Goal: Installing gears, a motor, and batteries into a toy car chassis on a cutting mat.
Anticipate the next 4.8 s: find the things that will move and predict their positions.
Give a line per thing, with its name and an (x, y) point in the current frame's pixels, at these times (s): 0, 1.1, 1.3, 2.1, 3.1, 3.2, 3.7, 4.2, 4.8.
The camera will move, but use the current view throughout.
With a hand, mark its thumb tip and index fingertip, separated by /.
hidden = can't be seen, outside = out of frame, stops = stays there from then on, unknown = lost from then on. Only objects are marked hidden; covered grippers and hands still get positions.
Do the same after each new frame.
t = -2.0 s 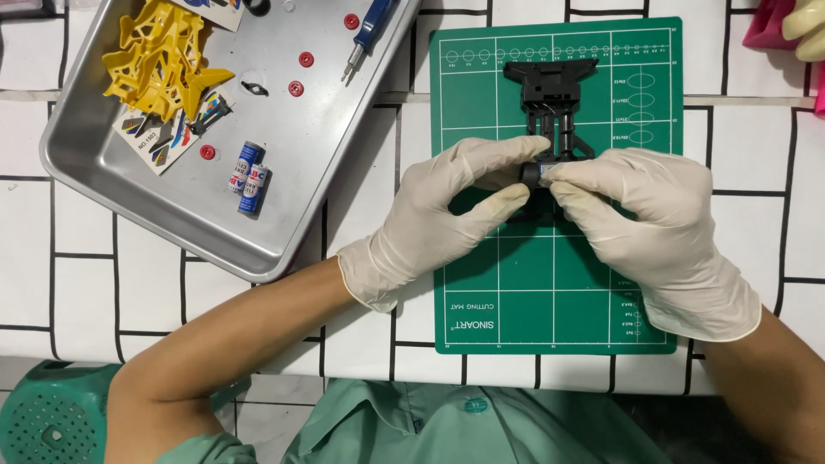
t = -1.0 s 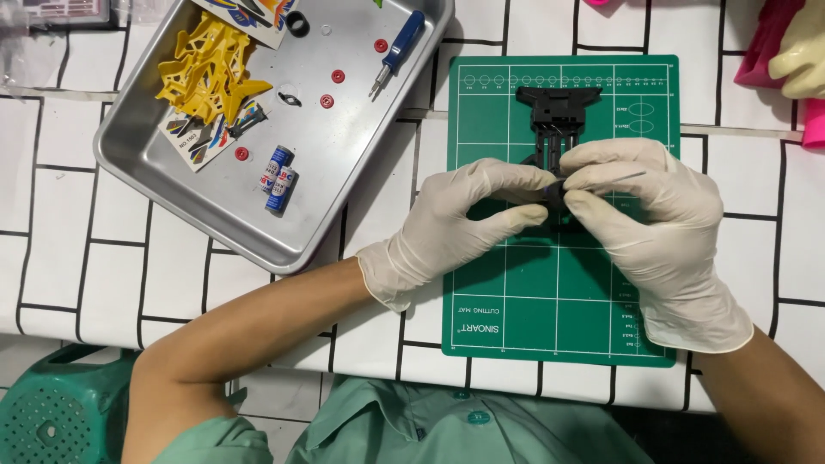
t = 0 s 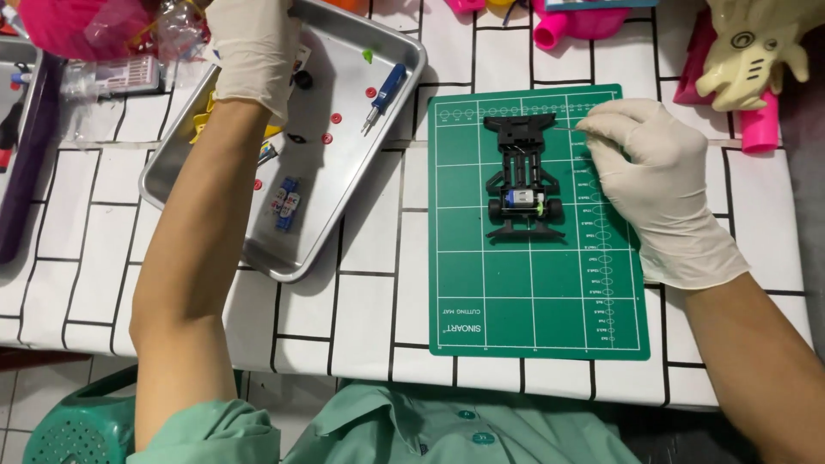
black toy car chassis with motor: (523, 178) (523, 178) (523, 178) (523, 178) (504, 181) stops
black wheel with metal axle: (572, 129) (569, 130) (567, 129) (547, 156) stops
black plastic wheel: hidden (488, 170) (491, 175) (475, 180) (477, 156) stops
right hand: (596, 128)/(582, 124) (596, 129)/(579, 122) (598, 131)/(580, 121) (581, 151)/(559, 146) (573, 153)/(554, 149) (571, 154)/(552, 150) (555, 156)/(543, 147) (556, 166)/(547, 140) (549, 168)/(543, 147)

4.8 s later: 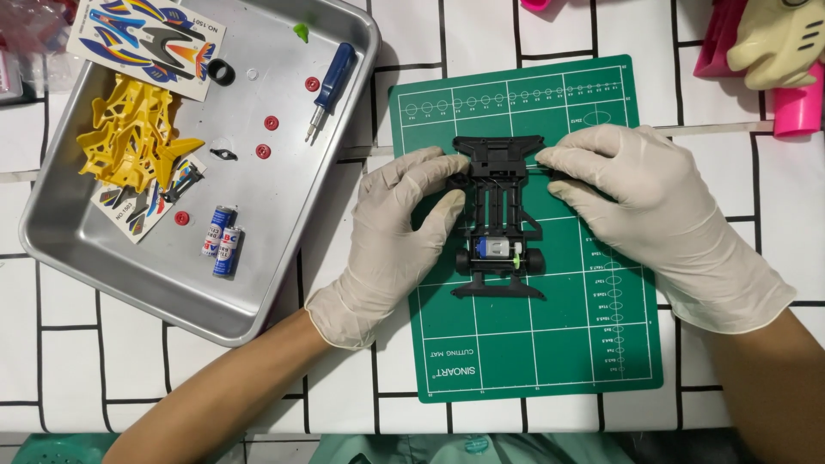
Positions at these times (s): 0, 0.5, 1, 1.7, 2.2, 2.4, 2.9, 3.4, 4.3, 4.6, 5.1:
left hand: (461, 197)/(461, 165) (462, 198)/(462, 167) (464, 199)/(464, 166) (465, 199)/(464, 167) (465, 200)/(465, 168) (465, 199)/(466, 167) (464, 196)/(463, 164) (468, 199)/(467, 170) (472, 202)/(470, 175) stops

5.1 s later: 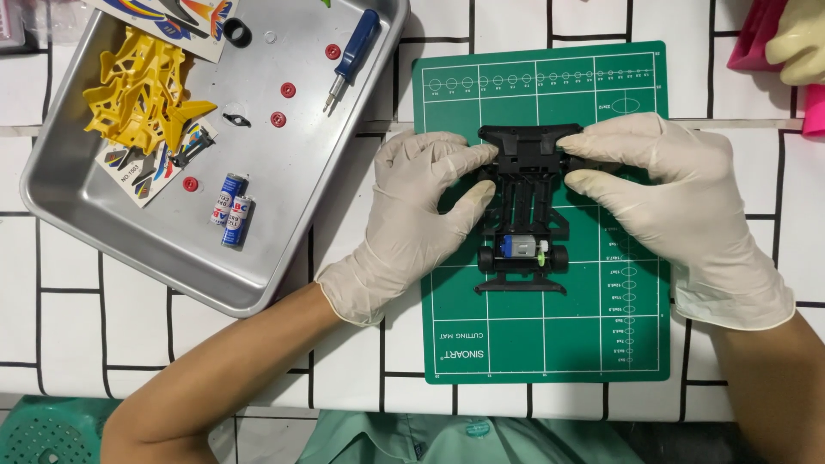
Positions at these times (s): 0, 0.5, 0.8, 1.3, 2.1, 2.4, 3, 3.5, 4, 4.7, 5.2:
black wheel with metal axle: (572, 162) (569, 163) (569, 161) (569, 162) (565, 169) (564, 171) (565, 173) stops
left hand: (493, 188)/(492, 155) (483, 177)/(478, 150) (483, 179)/(481, 150) (484, 179)/(483, 151) (482, 180)/(482, 158) (482, 180)/(481, 159) (483, 180)/(479, 161) (482, 179)/(480, 159) (483, 182)/(480, 159) (487, 187)/(481, 164) (492, 192)/(484, 173)
right hand: (566, 177)/(571, 143) (564, 174)/(569, 143) (564, 172)/(569, 143) (564, 175)/(570, 142) (561, 181)/(566, 152) (559, 181)/(566, 155) stops

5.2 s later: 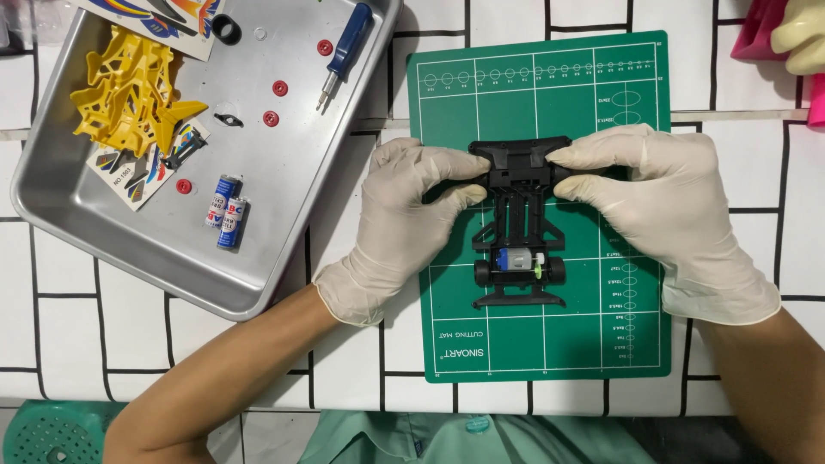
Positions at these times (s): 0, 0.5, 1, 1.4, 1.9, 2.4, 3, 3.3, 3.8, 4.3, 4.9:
left hand: (488, 190)/(480, 170) (484, 180)/(480, 154) (483, 181)/(483, 153) (484, 182)/(485, 154) (486, 182)/(485, 153) (498, 192)/(485, 154) (506, 208)/(478, 160) (503, 207)/(478, 160) (505, 205)/(480, 157) (502, 203)/(482, 156) (479, 181)/(478, 155)
right hand: (556, 181)/(563, 155) (559, 184)/(567, 145) (558, 184)/(567, 144) (562, 181)/(567, 144) (563, 181)/(567, 144) (561, 183)/(567, 145) (561, 187)/(566, 149) (561, 186)/(564, 151) (557, 187)/(560, 153) (549, 180)/(559, 159) (559, 159)/(558, 150)

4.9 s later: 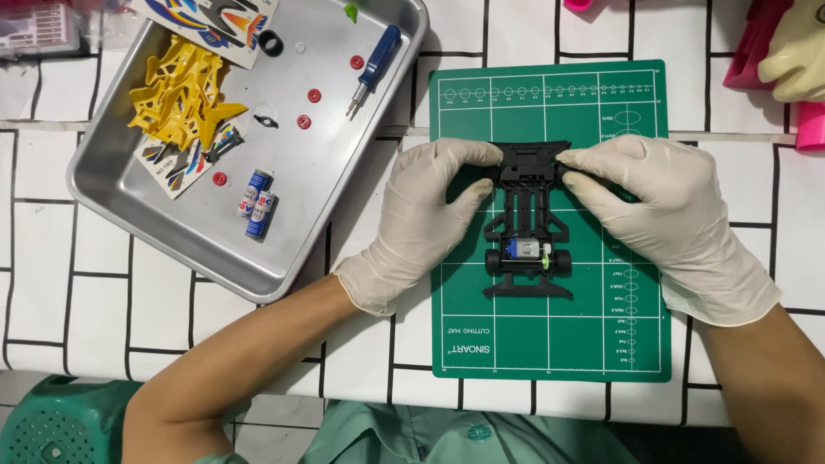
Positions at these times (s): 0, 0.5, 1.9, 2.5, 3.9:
black toy car chassis with motor: (528, 218) (528, 212) (530, 205) (530, 205) (543, 227)
black wheel with metal axle: (565, 170) (561, 163) (565, 157) (565, 157) (597, 193)
black plastic wheel: (492, 173) (493, 168) (493, 161) (493, 161) (514, 186)
black rubber tire: (271, 44) (271, 44) hidden (266, 39) (501, 185)
left hand: (492, 184)/(493, 158) (485, 179)/(496, 157) (273, 39)/(275, 14) (281, 50)/(271, 34) (499, 202)/(502, 165)
right hand: (566, 167)/(566, 158) (569, 152)/(565, 149) (583, 149)/(576, 134) (575, 154)/(587, 103) (528, 209)/(558, 113)

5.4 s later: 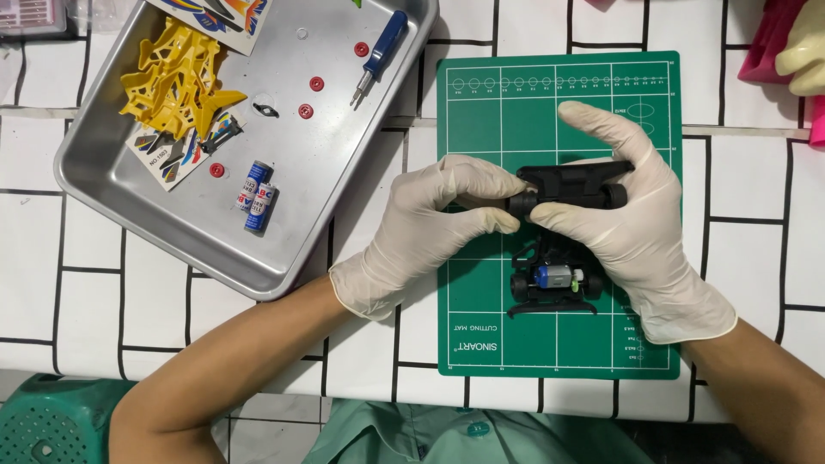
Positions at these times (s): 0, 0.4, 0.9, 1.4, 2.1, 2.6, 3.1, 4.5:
right hand: (530, 212)/(570, 113) (525, 218)/(572, 113) (524, 221)/(572, 117) (527, 219)/(571, 123) (533, 214)/(575, 120) (532, 215)/(571, 122) (526, 218)/(570, 128) (529, 220)/(574, 130)

